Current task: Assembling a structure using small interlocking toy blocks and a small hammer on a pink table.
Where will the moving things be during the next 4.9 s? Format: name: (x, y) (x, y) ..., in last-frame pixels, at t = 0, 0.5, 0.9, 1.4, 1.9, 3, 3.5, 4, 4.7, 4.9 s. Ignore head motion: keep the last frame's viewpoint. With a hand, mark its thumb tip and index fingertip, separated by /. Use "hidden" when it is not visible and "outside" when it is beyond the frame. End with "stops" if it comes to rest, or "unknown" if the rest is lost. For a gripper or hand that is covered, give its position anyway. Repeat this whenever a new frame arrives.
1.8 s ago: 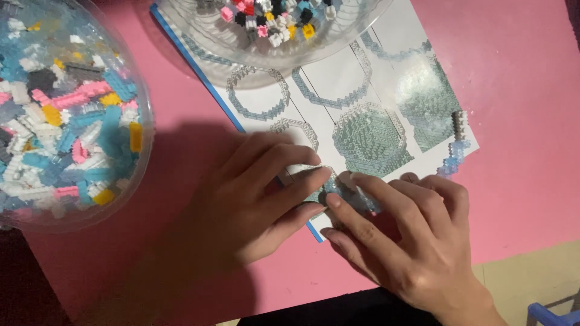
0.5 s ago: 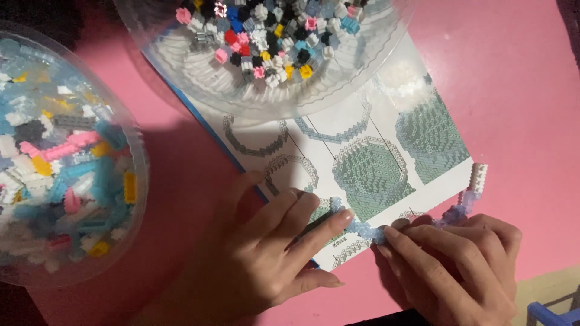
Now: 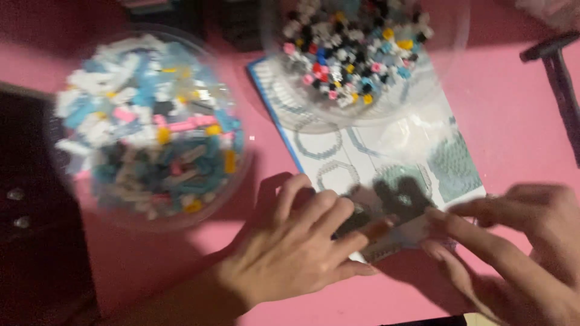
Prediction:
curved translucent blue block assembly: (426, 240) (430, 254) (430, 254) (430, 254) (430, 254) (430, 254) (430, 254) (438, 251) (391, 289) (391, 298)
tiny translucent blue block: hidden hidden hidden hidden hidden (400, 60) (405, 198) (433, 172) (447, 183) (444, 180)
left hand: (378, 272)/(384, 219) (377, 273)/(376, 210) (384, 288)/(377, 217) (381, 285)/(376, 214) (379, 281)/(376, 215) (388, 286)/(380, 225) (367, 233)/(362, 211) outside/(423, 255) (415, 297)/(386, 285) (409, 288)/(414, 252)
right hand: (424, 231)/(436, 213) (379, 39)/(375, 37) (345, 55)/(341, 58) (408, 79)/(406, 77) (411, 77)/(391, 84) (418, 51)/(410, 43) (411, 209)/(416, 202) (441, 185)/(443, 170) (449, 187)/(459, 174) (449, 187)/(446, 171)

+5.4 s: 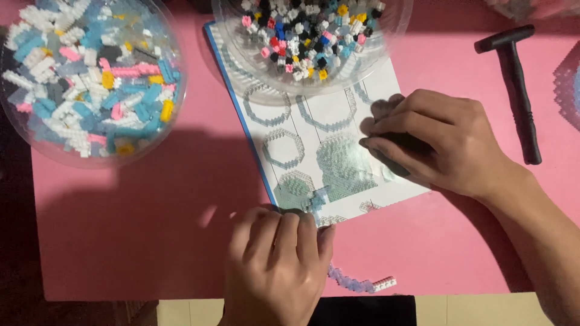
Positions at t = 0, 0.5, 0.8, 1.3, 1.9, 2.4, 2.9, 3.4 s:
curved translucent blue block assembly: (321, 245) (310, 250) (290, 224) (287, 168) (277, 165) (277, 167) stops
tiny translucent blue block: (366, 138) (370, 139) (372, 138) (373, 169) (360, 181) (359, 178) (347, 182) (348, 184)
left hand: (335, 217)/(302, 242) (316, 223)/(305, 254) (312, 187)/(290, 223) (304, 139)/(285, 179) (315, 153)/(327, 142) (313, 164)/(325, 166) (309, 156)/(320, 157) (318, 159)/(319, 159)
right hand: (367, 146)/(371, 129) (372, 147)/(374, 132) (372, 146)/(376, 133) (374, 183)/(376, 160) (374, 190)/(366, 175) (369, 187)/(364, 179) (360, 191)/(348, 177) (358, 190)/(351, 180)

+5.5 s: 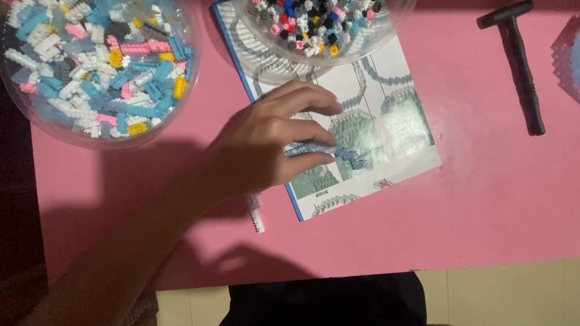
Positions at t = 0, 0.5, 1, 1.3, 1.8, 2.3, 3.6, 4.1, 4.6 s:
curved translucent blue block assembly: (290, 152) (290, 152) (290, 152) (290, 152) (290, 152) (290, 152) (289, 173) (295, 174) (295, 174)
long white block: hidden hidden hidden hidden hidden (140, 75) (368, 142) (363, 142) (361, 140)
left hand: (332, 163)/(330, 148) (330, 162)/(329, 149) (324, 157)/(334, 146) (317, 157)/(314, 164) (328, 161)/(322, 149) (324, 157)/(318, 156) (358, 211)/(356, 119) (356, 204)/(356, 122) (365, 181)/(361, 124)
right hand: (438, 114)/(441, 109) (440, 238)/(446, 234) (164, 81)/(169, 68) (138, 97)/(149, 72) (156, 39)/(156, 57) (143, 60)/(178, 76) (367, 160)/(373, 126) (371, 151)/(374, 143) (368, 150)/(371, 140)

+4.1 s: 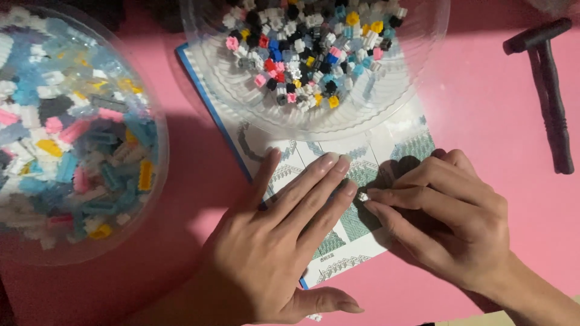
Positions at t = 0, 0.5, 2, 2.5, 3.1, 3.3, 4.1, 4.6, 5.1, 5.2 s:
curved translucent blue block assembly: (279, 226) (279, 226) (279, 226) (279, 226) (279, 226) (279, 226) (279, 226) (279, 226) (293, 248) (294, 246)
long white block: (363, 197) (360, 194) (358, 198) (357, 197) hidden hidden hidden (358, 200) (343, 196) hidden
left hand: (360, 316)/(355, 181) (371, 300)/(360, 182) (345, 296)/(359, 188) (354, 324)/(343, 192) outside/(331, 210) outside/(356, 195) outside/(358, 192) (354, 325)/(358, 191) (345, 260)/(327, 212) (336, 246)/(328, 213)
right hand: (373, 209)/(376, 198) (369, 207)/(372, 195) (363, 208)/(372, 203) (368, 207)/(366, 200) (364, 226)/(373, 224) (364, 216)/(367, 204) (378, 233)/(363, 208) (379, 223)/(363, 204) (364, 212)/(352, 196) (360, 221)/(357, 203)

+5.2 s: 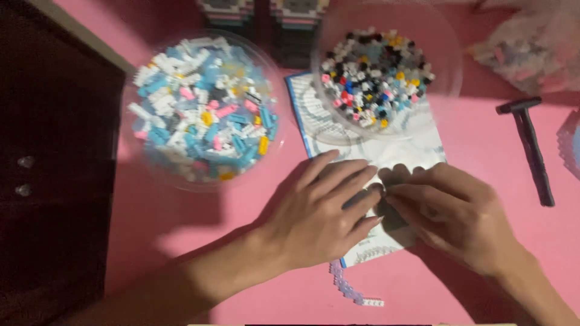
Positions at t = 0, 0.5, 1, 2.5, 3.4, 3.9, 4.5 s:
curved translucent blue block assembly: (333, 235) (327, 229) (327, 229) (327, 229) (327, 229) (327, 229) (322, 220)
tiny white block: hidden hidden hidden (390, 189) (386, 187) (379, 191) (395, 194)
left hand: (382, 215)/(377, 191) (377, 216)/(373, 189) (375, 216)/(372, 191) (380, 204)/(380, 181) (380, 200)/(377, 180) (378, 199)/(373, 189) (370, 202)/(372, 183)
right hand: (396, 206)/(395, 191) (376, 87)/(376, 76) (366, 88)/(368, 86) (396, 198)/(390, 183) (396, 196)/(390, 183) (381, 200)/(394, 195) (338, 299)/(347, 282)

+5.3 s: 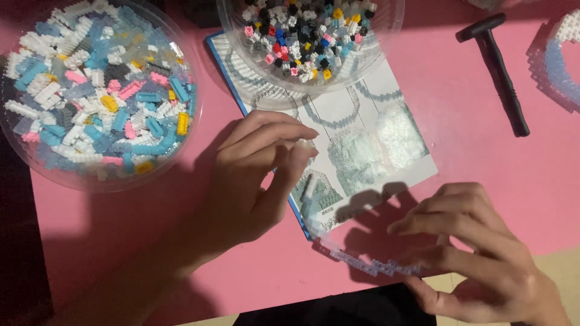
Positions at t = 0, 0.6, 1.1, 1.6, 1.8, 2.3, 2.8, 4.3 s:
curved translucent blue block assembly: (355, 263) (365, 201) (356, 196) stops
long white block: (311, 186) hidden hidden hidden hidden hidden hidden (301, 151)
tiny white block: (314, 177) hidden hidden hidden hidden hidden hidden (301, 143)
left hand: (300, 150)/(310, 168) (340, 227)/(341, 143) (331, 219)/(309, 129) (317, 181)/(308, 129) (316, 181)/(309, 131) (316, 182)/(309, 130) (312, 180)/(311, 128) (348, 228)/(337, 197)
right hand: (401, 290)/(406, 261) (379, 225)/(391, 193) (355, 220)/(346, 207) (353, 213)/(334, 203) (355, 211)/(331, 199) (352, 208)/(342, 197) (352, 207)/(346, 196) (365, 211)/(359, 201)

